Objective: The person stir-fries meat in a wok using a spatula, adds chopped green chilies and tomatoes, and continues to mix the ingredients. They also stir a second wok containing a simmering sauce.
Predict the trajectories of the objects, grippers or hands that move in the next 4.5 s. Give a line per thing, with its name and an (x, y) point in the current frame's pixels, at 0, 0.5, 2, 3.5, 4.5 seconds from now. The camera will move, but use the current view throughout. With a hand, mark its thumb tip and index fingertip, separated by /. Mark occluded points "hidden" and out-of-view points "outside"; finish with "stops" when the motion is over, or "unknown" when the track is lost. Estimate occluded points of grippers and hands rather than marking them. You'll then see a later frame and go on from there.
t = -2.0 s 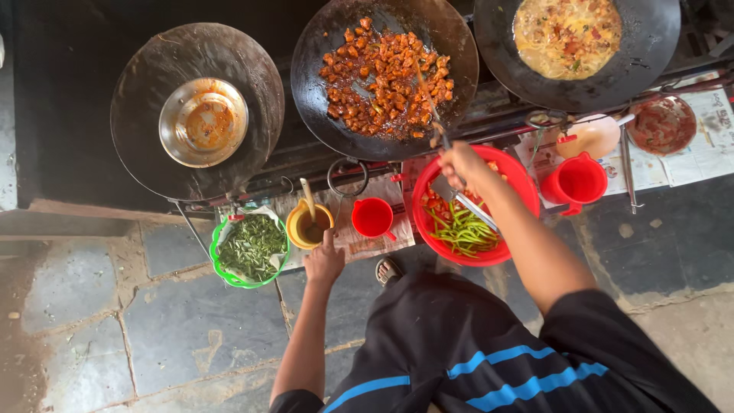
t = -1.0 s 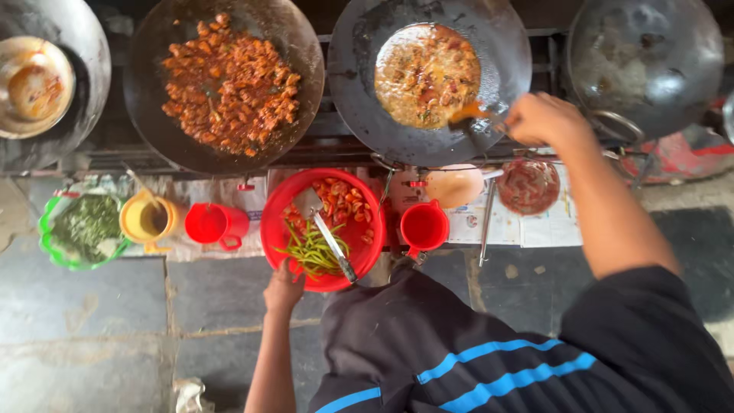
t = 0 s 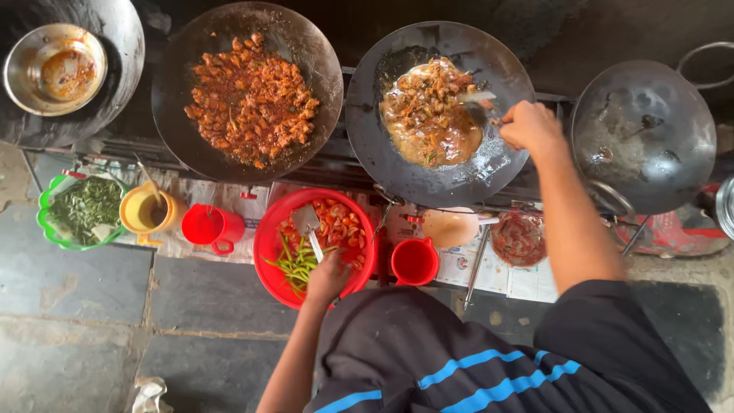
sauce-stained metal spatula with dark handle: (491, 111) (472, 125) (466, 91) (482, 159) (402, 46)
left hand: (349, 266)/(339, 250) (398, 218)/(378, 199) (355, 242)/(352, 243) (354, 253)/(350, 259) (353, 255)/(350, 262)
right hand: (509, 137)/(499, 128) (497, 148)/(483, 131) (483, 108)/(471, 93) (498, 175)/(493, 164) (409, 55)/(415, 61)

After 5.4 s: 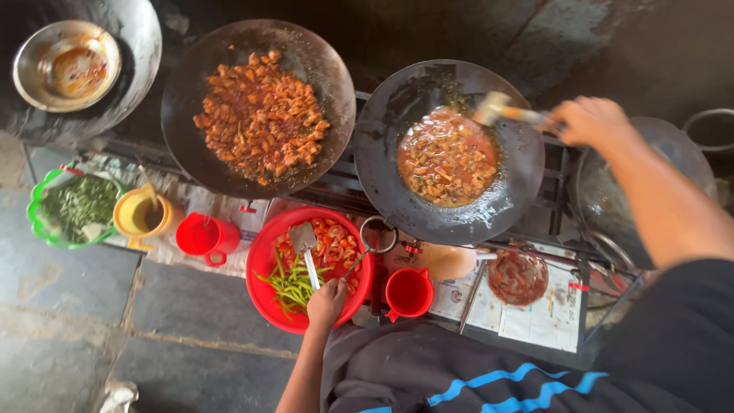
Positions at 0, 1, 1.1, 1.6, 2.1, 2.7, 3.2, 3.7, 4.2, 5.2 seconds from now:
sauce-stained metal spatula with dark handle: (522, 115) (488, 193) (478, 188) (455, 183) (477, 213) (481, 201) (498, 173) (412, 219) (277, 232) (274, 175)
left hand: (343, 281)/(339, 290) (405, 257)/(374, 243) (409, 254)/(376, 243) (406, 246)/(382, 244) (409, 247)/(386, 244) (355, 283)/(362, 291) (356, 281)/(357, 291) (272, 304)/(266, 304) (195, 328)/(192, 327) (206, 206)/(201, 198)
right hand: (563, 136)/(548, 123) (512, 228)/(502, 203) (507, 236)/(496, 211) (481, 232)/(470, 207) (505, 257)/(496, 227) (507, 229)/(494, 206) (507, 233)/(504, 225) (397, 279)/(401, 272) (274, 295)/(279, 287) (257, 236)/(269, 224)

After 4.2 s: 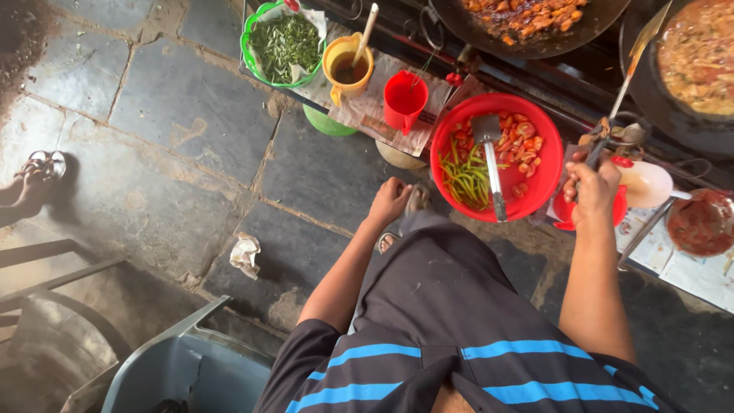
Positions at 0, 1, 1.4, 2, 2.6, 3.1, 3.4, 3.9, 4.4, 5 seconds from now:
sauce-stained metal spatula with dark handle: (620, 98) (601, 44) (600, 32) outside outside outside outside outside (503, 14) outside
left hand: (410, 190)/(401, 189) (426, 80)/(419, 71) (390, 76)/(391, 71) (381, 79)/(376, 72) (373, 83)/(369, 84) (394, 108)/(388, 98) (391, 109)/(391, 96) (388, 107)/(391, 94) (384, 126)/(397, 108) (382, 128)/(392, 103)
right hand: (572, 166)/(578, 160) (558, 105)/(570, 97) (626, 72)/(624, 45) outside outside (566, 13)/(552, 1) outside outside (540, 47)/(518, 33) outside

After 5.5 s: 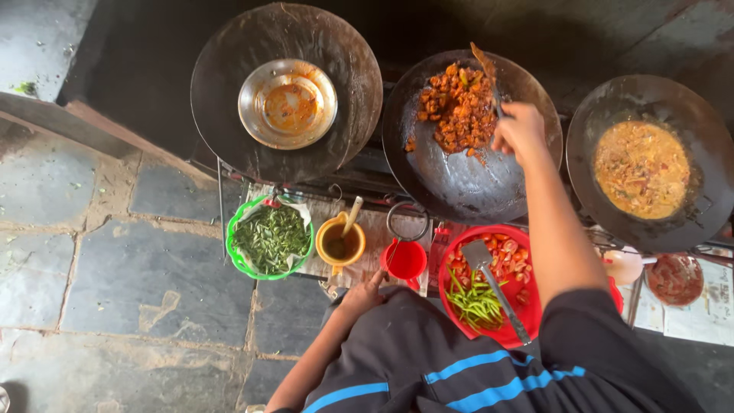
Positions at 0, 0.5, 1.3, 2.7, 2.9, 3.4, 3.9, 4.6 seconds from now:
sauce-stained metal spatula with dark handle: (493, 89) (509, 128) (503, 143) (529, 193) (511, 186) (492, 165) (495, 146) (525, 199)
left hand: (386, 299)/(385, 275) (381, 291)/(384, 273) (382, 290)/(382, 276) (381, 289)/(382, 274) (384, 287)/(383, 273) (377, 286)/(377, 272) (379, 288)/(377, 273) (377, 277)/(373, 277)
right hand: (499, 131)/(495, 108) (526, 151)/(521, 148) (530, 151)/(526, 150) (569, 226)/(548, 207) (539, 211)/(524, 202) (516, 193)/(506, 177) (492, 165)/(489, 158) (534, 216)/(534, 207)

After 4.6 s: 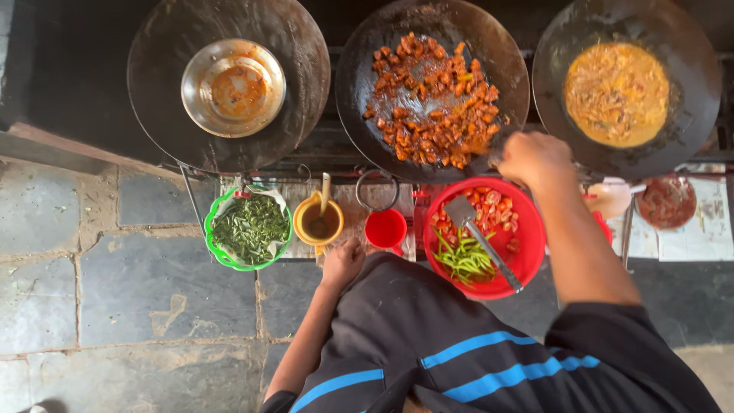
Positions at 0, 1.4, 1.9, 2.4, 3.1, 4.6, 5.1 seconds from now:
sauce-stained metal spatula with dark handle: (493, 151) (454, 113) (453, 114) (473, 147) (449, 114) (439, 94) (476, 125)
left hand: (359, 250)/(355, 251) (351, 240)/(346, 225) (365, 247)/(359, 238) (366, 249)/(362, 240) (365, 249)/(361, 241) stops
right hand: (504, 167)/(504, 158) (465, 144)/(468, 129) (475, 134)/(468, 115) (496, 162)/(488, 150) (469, 142)/(466, 125) (449, 130)/(443, 118) (494, 153)/(491, 139)

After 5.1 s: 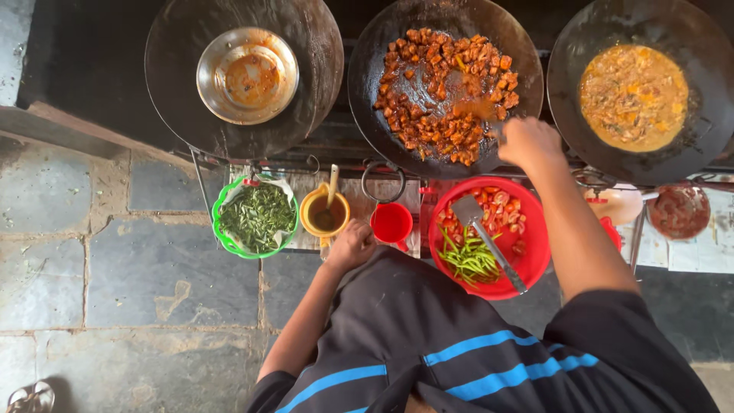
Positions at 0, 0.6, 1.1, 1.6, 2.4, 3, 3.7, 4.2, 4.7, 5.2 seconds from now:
sauce-stained metal spatula with dark handle: (493, 123) (611, 82) (521, 125) (510, 150) (501, 159) (512, 151) (508, 164) (484, 158) (444, 143) (424, 74)
left hand: (372, 240)/(366, 239) (380, 241)/(367, 241) (376, 235)/(374, 231) (378, 237)/(376, 234) (384, 239)/(381, 233) (384, 248)/(381, 239) (387, 245)/(380, 235) (387, 250)/(384, 234) (386, 253)/(389, 231) (379, 250)/(377, 229)
right hand: (510, 153)/(507, 139) (598, 178)/(623, 121) (521, 196)/(541, 149) (527, 162)/(538, 164) (554, 166)/(526, 162) (538, 161)/(539, 147) (567, 164)/(534, 159) (534, 154)/(508, 151) (491, 165)/(471, 156) (432, 105)/(428, 85)

